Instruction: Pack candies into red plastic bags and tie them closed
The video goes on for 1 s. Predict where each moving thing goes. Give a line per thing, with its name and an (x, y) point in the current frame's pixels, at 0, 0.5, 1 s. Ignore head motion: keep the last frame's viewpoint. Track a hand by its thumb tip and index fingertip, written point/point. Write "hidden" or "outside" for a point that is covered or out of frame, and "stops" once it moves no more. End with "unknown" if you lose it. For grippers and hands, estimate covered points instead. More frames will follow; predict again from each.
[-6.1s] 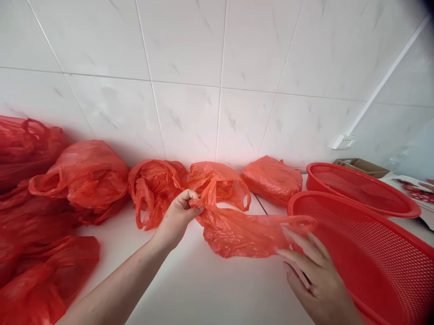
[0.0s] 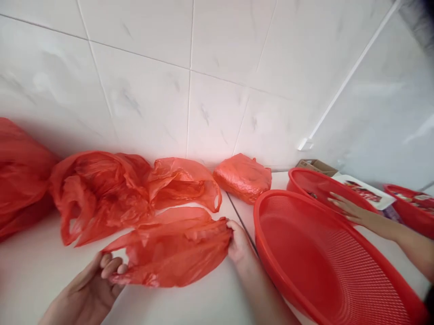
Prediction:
red plastic bag: (175, 251) (170, 252) (165, 281)
right hand: (321, 220)/(306, 208) (378, 253)/(365, 256) (190, 259)/(181, 251)

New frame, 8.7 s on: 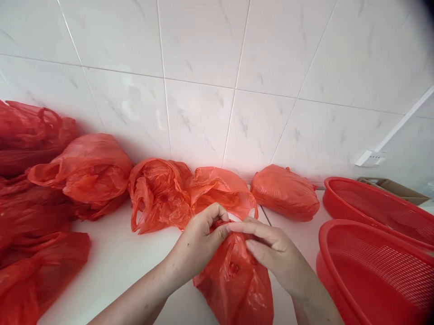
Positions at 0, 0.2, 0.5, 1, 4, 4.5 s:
red plastic bag: (234, 282) (235, 275) (238, 279) (247, 278) hidden hidden
red plastic bag: hidden hidden hidden hidden (235, 206) (223, 243)
left hand: (230, 224)/(226, 228) (233, 229)/(228, 233) (237, 242)/(238, 244) (228, 237)/(230, 244) (231, 209)/(233, 213) (211, 263)/(213, 275)
right hand: (247, 240)/(229, 223) (244, 238)/(234, 211) (248, 237)/(235, 228) (250, 230)/(246, 221) (245, 223)/(251, 206) (254, 224)/(253, 216)

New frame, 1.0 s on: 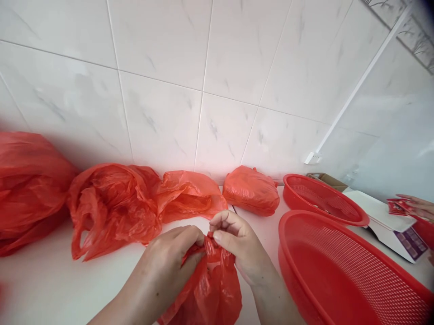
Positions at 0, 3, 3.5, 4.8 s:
red plastic bag: hidden (206, 211) (192, 253) outside
left hand: (194, 247)/(196, 255) (202, 215)/(204, 219) (179, 278)/(180, 292) (211, 285)/(214, 242)
right hand: (215, 237)/(211, 228) (216, 227)/(222, 209) (223, 228)/(223, 219) (251, 251)/(243, 254)

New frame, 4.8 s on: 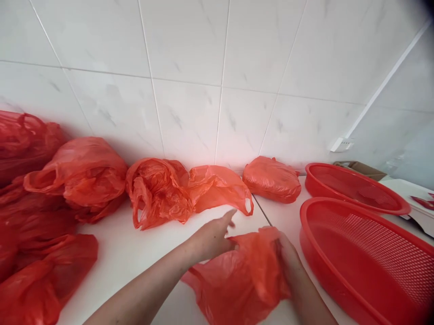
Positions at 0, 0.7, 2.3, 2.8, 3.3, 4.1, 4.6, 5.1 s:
red plastic bag: (241, 275) (222, 247) (229, 252) (232, 250) (240, 232) stops
left hand: (239, 246)/(239, 217) (213, 223)/(210, 230) (213, 244)/(224, 239) unknown
right hand: (272, 226)/(264, 229) (242, 256)/(243, 261) (242, 268)/(233, 241) (254, 228)/(251, 230) (262, 251)/(261, 251) (225, 270)/(229, 290) (234, 262)/(232, 289) (279, 258)/(279, 282)

